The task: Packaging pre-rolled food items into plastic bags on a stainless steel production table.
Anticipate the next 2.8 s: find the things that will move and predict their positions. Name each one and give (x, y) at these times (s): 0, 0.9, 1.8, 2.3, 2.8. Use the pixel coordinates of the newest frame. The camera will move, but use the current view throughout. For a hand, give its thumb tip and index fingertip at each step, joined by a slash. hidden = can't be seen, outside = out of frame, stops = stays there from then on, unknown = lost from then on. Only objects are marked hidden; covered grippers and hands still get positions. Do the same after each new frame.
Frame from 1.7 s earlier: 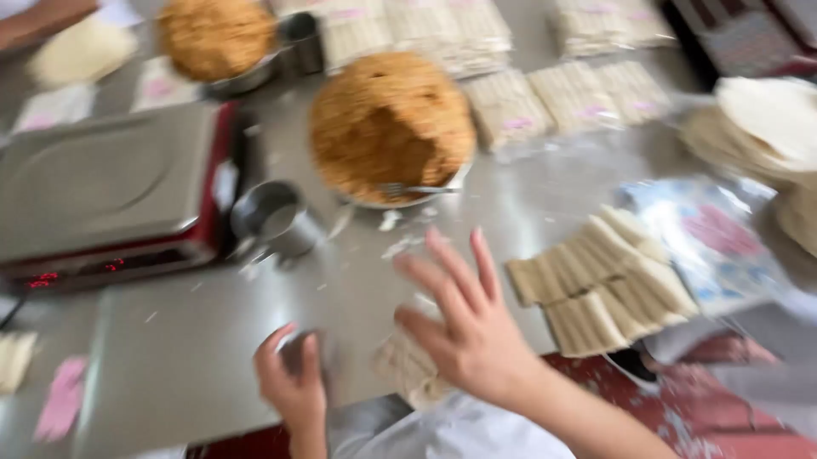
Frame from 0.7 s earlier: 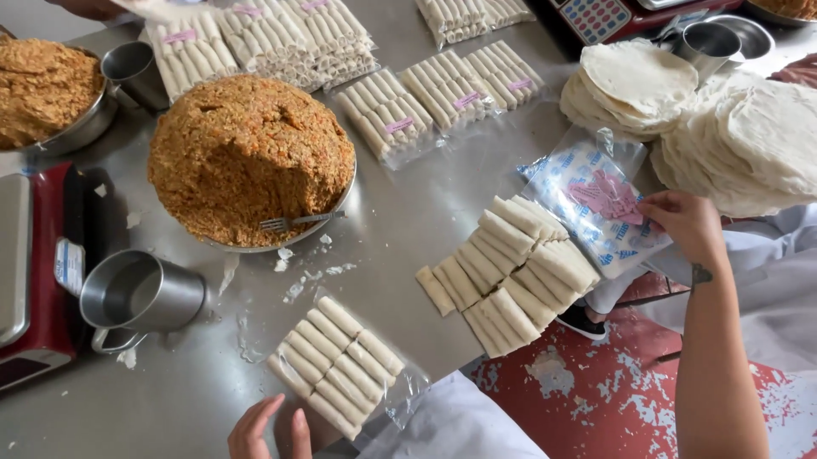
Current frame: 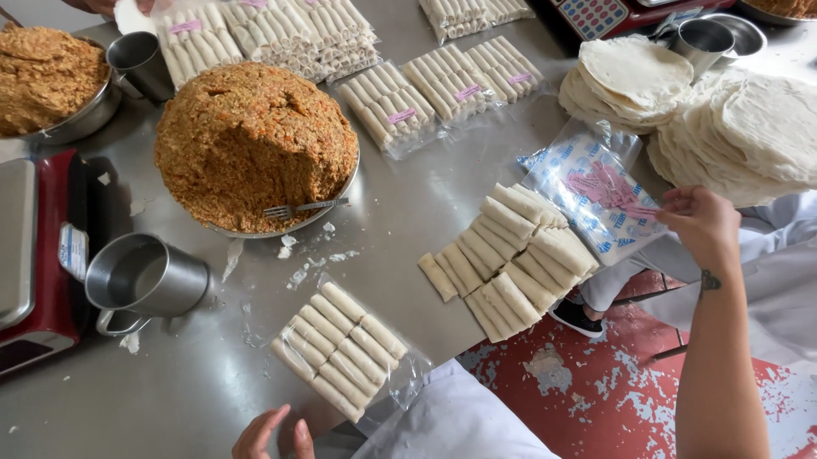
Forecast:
pink paper label: (642, 210) outside (443, 441) (430, 419) (403, 408)
left hand: (298, 417)/(282, 408) (444, 456)/(450, 439) (444, 438)/(463, 456) (432, 430)/(427, 429) (390, 413)/(377, 412)
right hand: (657, 216)/(664, 200) (460, 458)/outside (430, 436)/(429, 442) (430, 413)/(430, 420) (415, 398)/(418, 403)

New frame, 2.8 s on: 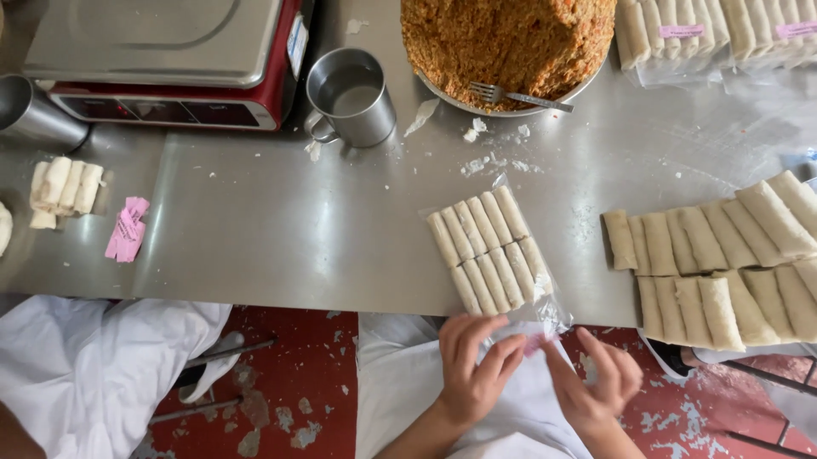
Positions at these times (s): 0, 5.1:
pink paper label: (536, 342) outside
right hand: (544, 339)/(546, 344) outside

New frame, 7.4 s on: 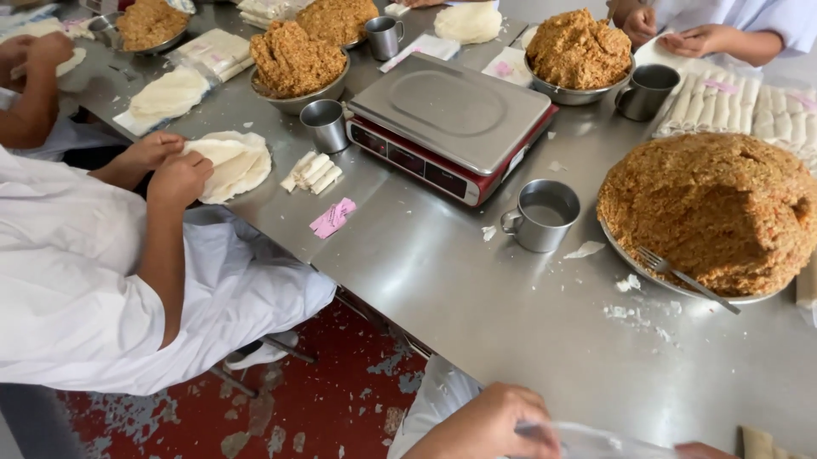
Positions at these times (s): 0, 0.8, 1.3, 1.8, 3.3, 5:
clear plastic bag: (606, 442) (618, 428) (618, 407) (607, 381) stops
bunch of spring rolls: hidden hidden hidden (698, 442) (646, 431) (647, 437)
left hand: outside/(561, 453) (582, 392)/(557, 397) (582, 356)/(592, 322) (713, 453)/(714, 433) (660, 421)/(664, 407) (672, 442)/(668, 434)

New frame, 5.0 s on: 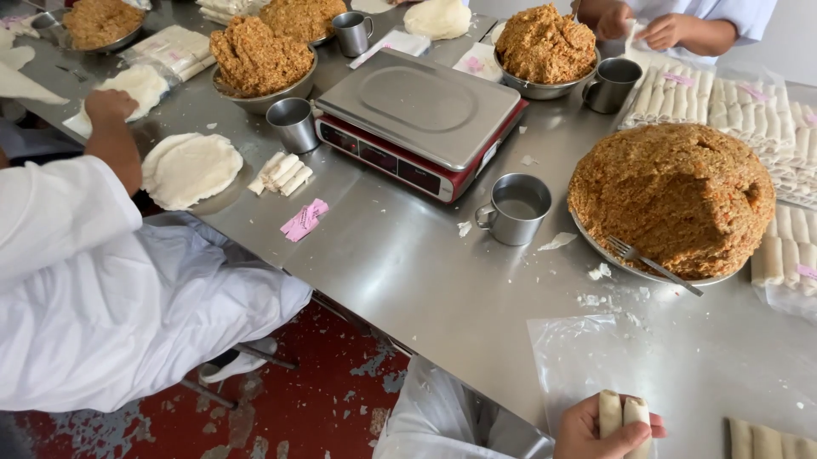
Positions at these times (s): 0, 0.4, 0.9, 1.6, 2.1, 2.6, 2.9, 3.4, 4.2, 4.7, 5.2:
bunch of spring rolls: (623, 421) (622, 417) (648, 427) (656, 448) (664, 441) (630, 425) (657, 441) (654, 429) (671, 458) (673, 456) (686, 450)
left hand: (647, 424)/(643, 416) (646, 419)/(640, 399) (657, 427)/(648, 401) (685, 458)/(676, 444) outside/(674, 432) (641, 420)/(636, 404) (675, 438)/(649, 412) (681, 447)/(652, 416) outside/(656, 428) outside/(663, 439) (672, 449)/(664, 398)
right hand: (710, 452)/(715, 434) (679, 444)/(684, 405) (665, 443)/(681, 399) outside outside/(698, 415) outside (730, 452)/(719, 415) outside/(703, 405) outside/(720, 430) outside/(718, 427) outside/(735, 445)

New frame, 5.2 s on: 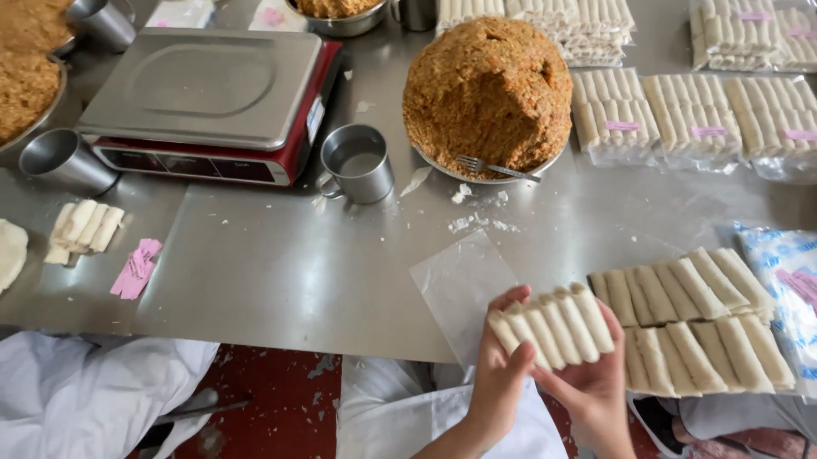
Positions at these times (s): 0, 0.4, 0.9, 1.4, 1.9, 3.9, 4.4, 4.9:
clear plastic bag: (466, 291) (466, 291) (474, 294) (470, 290) (469, 291) (535, 301) (531, 313) (528, 328)
bunch of spring rolls: (551, 329) (584, 416) (532, 415) (533, 405) (536, 405) hidden (532, 317) (521, 291)
left hand: (525, 344)/(522, 293) (496, 362)/(516, 338) (500, 371)/(512, 356) (502, 369)/(514, 352) (497, 365)/(511, 351) (591, 421)/(594, 394) (569, 422)/(579, 389) (522, 398)/(506, 425)
right hand: (541, 378)/(592, 301) (603, 400)/(580, 369) outside/(527, 376) (549, 450)/(537, 368) (549, 458)/(534, 372) unknown

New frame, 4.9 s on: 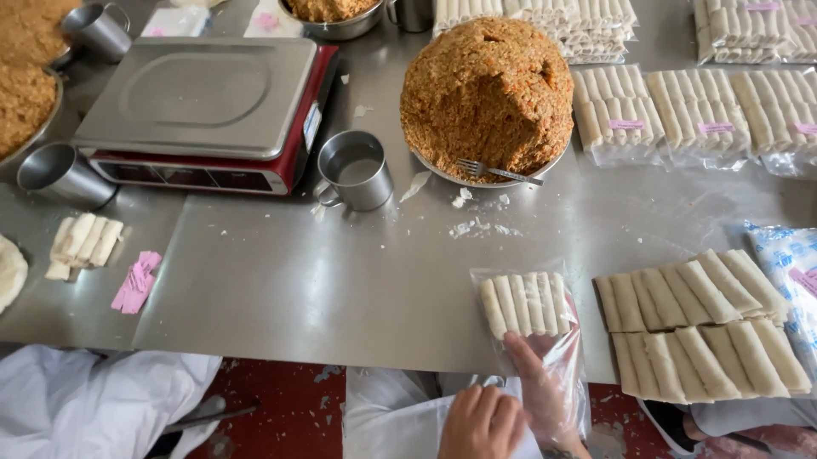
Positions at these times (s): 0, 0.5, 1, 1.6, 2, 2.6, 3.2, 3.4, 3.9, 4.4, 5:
clear plastic bag: (534, 344) (501, 328) (510, 326) stops
bunch of spring rolls: (526, 305) (485, 302) stops
bunch of spring rolls: hidden hidden hidden (621, 364) (531, 338) (552, 354) (556, 350) (559, 366) (571, 361) (570, 358) (579, 365)
left hand: (531, 412)/(515, 440) (538, 353)/(501, 296) (544, 371)/(522, 324) (621, 374)/(617, 350) (536, 319)/(554, 332) (565, 345)/(563, 325) (561, 344)/(561, 328) (573, 355)/(573, 342) (593, 361)/(580, 339) (599, 366)/(580, 343) (597, 366)/(564, 342)
right hand: (502, 339)/(553, 287) (501, 355)/(516, 309) (612, 400)/(604, 385) (637, 369)/(635, 351) (575, 353)/(591, 311) (760, 340)/(776, 344) (574, 367)/(571, 309) (617, 362)/(652, 315) (637, 361)/(635, 322) (616, 379)/(605, 317) (629, 367)/(613, 330)

